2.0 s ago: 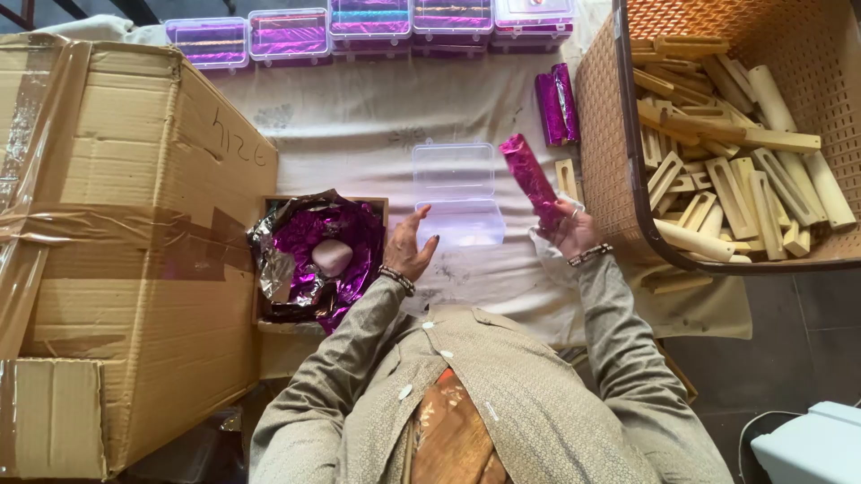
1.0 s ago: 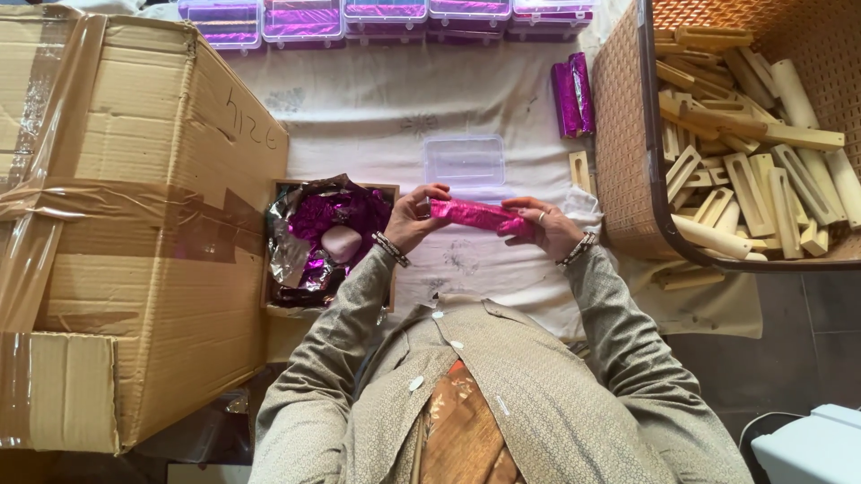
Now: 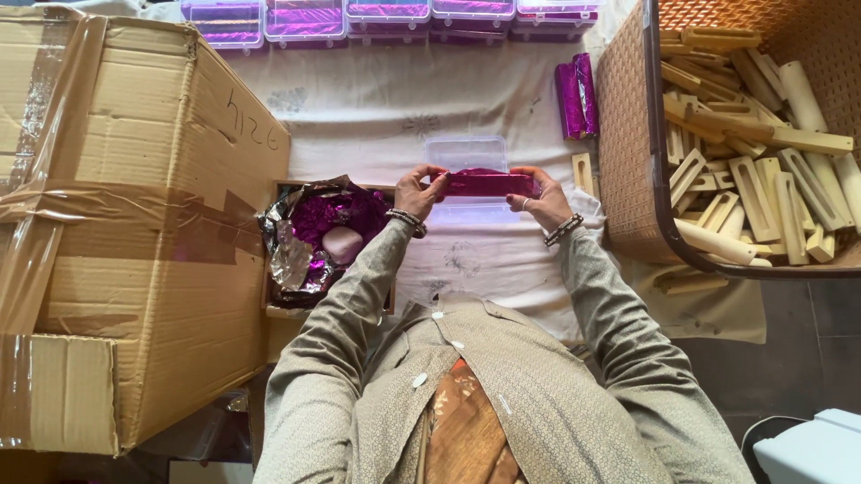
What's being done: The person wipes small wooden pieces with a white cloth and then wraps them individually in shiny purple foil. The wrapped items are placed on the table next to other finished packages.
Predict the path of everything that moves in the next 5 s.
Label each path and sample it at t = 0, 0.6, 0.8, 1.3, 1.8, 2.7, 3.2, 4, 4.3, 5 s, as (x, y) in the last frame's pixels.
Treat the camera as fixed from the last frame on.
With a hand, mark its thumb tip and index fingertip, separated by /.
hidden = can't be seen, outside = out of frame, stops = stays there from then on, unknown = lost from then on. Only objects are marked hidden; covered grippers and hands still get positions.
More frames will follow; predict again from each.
pink foil-wrapped piece: (484, 184) (478, 232) (476, 239) (477, 243) stops
purple foil-wrapped piece: (569, 100) (569, 100) (569, 100) (569, 100) (570, 86) (539, 121) (545, 126) (510, 219) (495, 244) (479, 227)
left hand: (447, 177)/(446, 173) (454, 233)/(446, 222) (448, 233)/(444, 229) (448, 239)/(447, 232) (440, 224)/(442, 204) (442, 220)/(443, 202) (441, 222)/(443, 206) (469, 222)/(455, 159) (457, 242)/(468, 208) (444, 221)/(440, 213)
right hand: (509, 197)/(511, 171) (507, 230)/(511, 223) (504, 229)/(511, 229) (506, 235)/(512, 228) (556, 140)/(565, 129) (546, 161)/(552, 146) (548, 161)/(562, 143) (557, 236)/(537, 238) (543, 246)/(522, 252) (511, 241)/(511, 217)

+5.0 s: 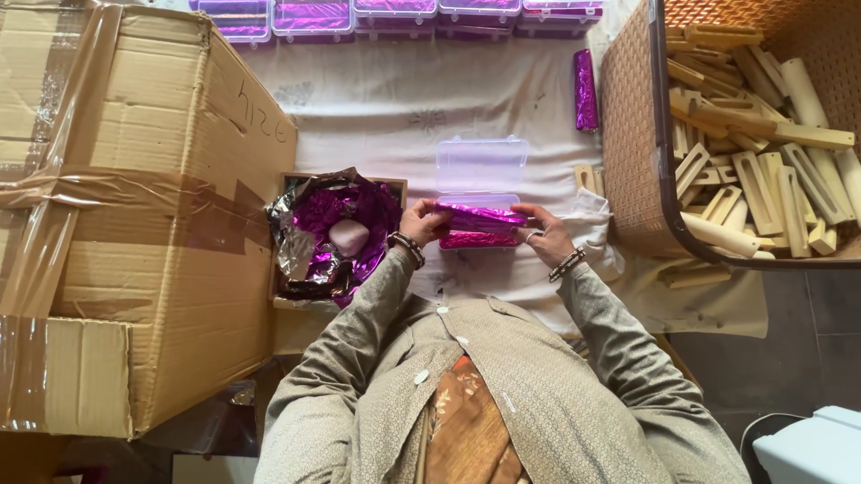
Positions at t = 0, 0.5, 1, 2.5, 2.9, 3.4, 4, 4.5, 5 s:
purple foil-wrapped piece: (585, 90) (585, 90) (585, 90) (585, 90) (586, 78) (578, 110) (529, 200) (491, 232) (481, 209)
left hand: (446, 212)/(441, 205) (453, 218)/(454, 211) (460, 227)/(455, 208) (435, 218)/(448, 209) (434, 215)/(446, 211) (435, 216)/(446, 213) (457, 212)/(451, 176) (458, 231)/(462, 217) (455, 215)/(451, 198)
right hand: (512, 232)/(512, 208) (520, 221)/(514, 209) (516, 220)/(511, 206) (556, 153)/(563, 148) (572, 113)/(593, 88) (572, 128)/(589, 107) (569, 222)/(543, 199) (534, 232)/(519, 225) (513, 219)/(510, 201)

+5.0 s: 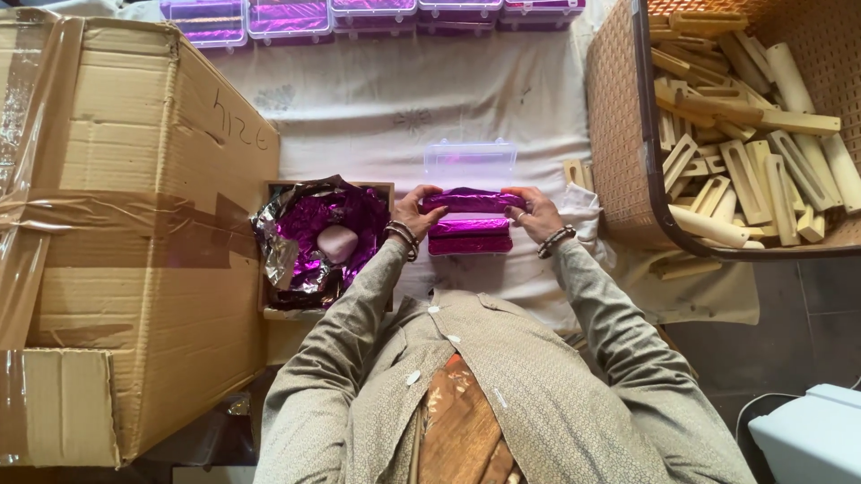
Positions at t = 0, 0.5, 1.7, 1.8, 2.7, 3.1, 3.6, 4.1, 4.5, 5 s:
pink foil-wrapped piece: (470, 245) (470, 245) (470, 245) (470, 245) (470, 245) (470, 245) (471, 237) (469, 224) (409, 166) (262, 82)
purple foil-wrapped piece: (470, 227) (470, 227) (470, 227) (470, 227) (470, 227) (470, 227) (470, 222) (470, 208) (411, 149) (254, 67)
purple foil-wrapped piece: (472, 202) (472, 209) (470, 210) (470, 210) (470, 210) (470, 210) (469, 206) (471, 191) (407, 127) (241, 46)
clear plastic hinged box: (471, 212) (471, 212) (471, 212) (472, 211) (470, 221) (470, 220) (469, 219) (468, 206) (406, 144) (249, 63)
left hand: (447, 209)/(442, 192) (445, 220)/(440, 200) (440, 196)/(418, 169) (426, 171)/(408, 157) (440, 244)/(420, 205) (443, 242)/(424, 214) (444, 239)/(424, 214) (458, 219)/(443, 211) (380, 165)/(368, 160) (232, 95)/(236, 118)
right hand: (505, 210)/(501, 192) (502, 214)/(500, 197) (517, 185)/(525, 178) (538, 163)/(531, 155) (504, 242)/(515, 213) (506, 239)/(514, 224) (508, 231)/(515, 210) (507, 223)/(509, 214) (459, 214)/(471, 181) (460, 240)/(462, 207)

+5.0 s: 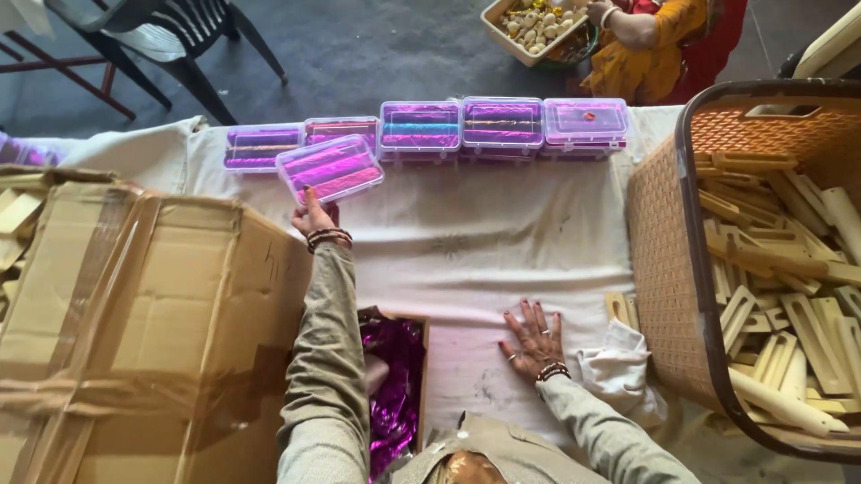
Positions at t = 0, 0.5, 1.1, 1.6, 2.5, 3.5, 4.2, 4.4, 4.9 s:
pink foil-wrapped piece: (336, 183) (316, 162) (356, 104) stops
purple foil-wrapped piece: (331, 168) (313, 148) (357, 91) stops
purple foil-wrapped piece: (326, 153) (311, 134) (358, 79) stops
clear plastic hinged box: (330, 168) (313, 148) (357, 91) stops
left hand: (305, 187)/(302, 204) (275, 154)/(283, 168) (384, 226)/(354, 220) (542, 392)/(506, 347) (481, 347)/(476, 319) (484, 344)/(483, 315) (495, 333)/(494, 306) (498, 334)/(496, 307) (502, 338)/(500, 312)
right hand: (502, 344)/(507, 311) (506, 345)/(509, 310) (501, 341)/(502, 311) (487, 320)/(488, 290) (561, 384)/(545, 346) outside (695, 190)/(715, 160) (682, 179)/(689, 151) (667, 157)/(673, 140)

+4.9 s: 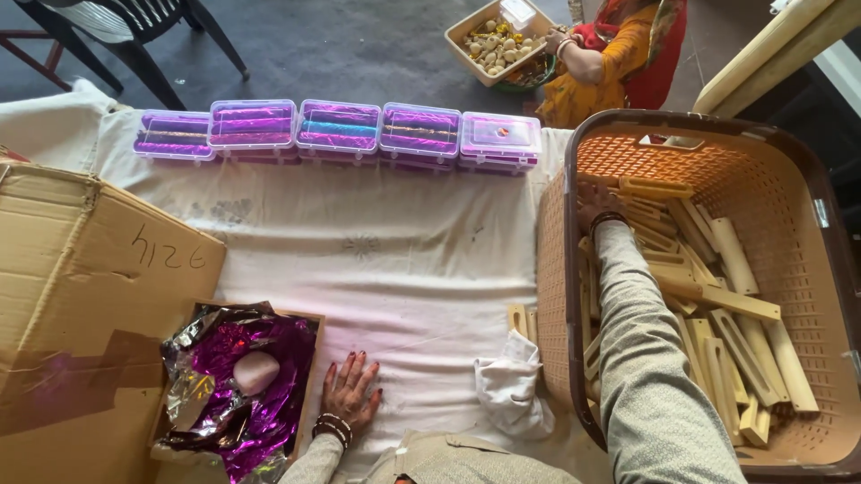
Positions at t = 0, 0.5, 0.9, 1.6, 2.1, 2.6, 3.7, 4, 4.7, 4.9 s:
white wiping cloth: (513, 389) (513, 389) (513, 389) (513, 389) (513, 389) (513, 389) (513, 389) (479, 370) (482, 402) (474, 400)
slotted wooden piece: hidden hidden hidden hidden hidden hidden (339, 423) (340, 403) (327, 399) (327, 399)
left hand: (376, 389)/(375, 361) (369, 385)/(369, 355) (367, 385)/(365, 355) (375, 379)/(375, 350) (378, 375)/(377, 348) (368, 376)/(368, 348) (359, 389)/(345, 353) (358, 387)/(366, 351) (361, 388)/(359, 375) (359, 362)/(366, 367)
right hand: (566, 200)/(575, 181) (583, 219)/(589, 200) (578, 244)/(575, 216) (592, 210)/(616, 181) (586, 208)/(611, 190) (590, 230)/(606, 223) (402, 395)/(420, 354) (441, 401)/(454, 368) (459, 412)/(474, 392) (430, 435)/(447, 404)

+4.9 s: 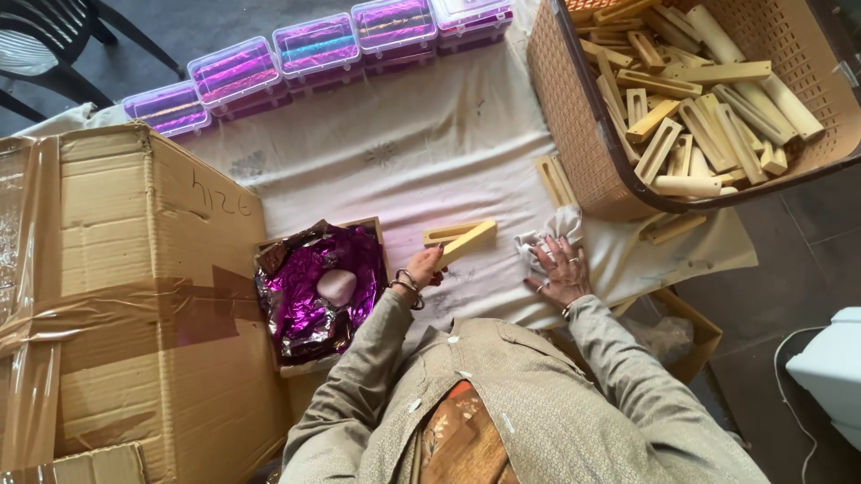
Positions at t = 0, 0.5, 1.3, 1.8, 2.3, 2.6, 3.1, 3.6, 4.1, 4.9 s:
white wiping cloth: (552, 242) (470, 225) (485, 213) (561, 210) (547, 237) (470, 246) (502, 166) (527, 209) (508, 214) (535, 255)
slotted wooden piece: (464, 239) (490, 230) (495, 206) (495, 253) stops
slotted wooden piece: (453, 233) (453, 233) (453, 233) (462, 233) (465, 228) (511, 239) (474, 224) (499, 234) (495, 232) (443, 221)
left hand: (442, 246)/(447, 254) (454, 244)/(464, 249) (485, 246)/(478, 226) (479, 261)/(474, 241) (458, 244)/(447, 240) (483, 254)/(484, 268) (460, 241)/(468, 255) (476, 255)/(488, 262) (491, 253)/(484, 229) (477, 264)/(468, 249)
right hand: (529, 278)/(536, 240) (476, 252)/(483, 236) (499, 201)/(501, 197) (552, 208)/(573, 196) (540, 238)/(551, 222) (482, 247)/(502, 222) (503, 171)/(511, 148) (528, 185)/(519, 195) (529, 181)/(515, 189) (527, 260)/(531, 240)

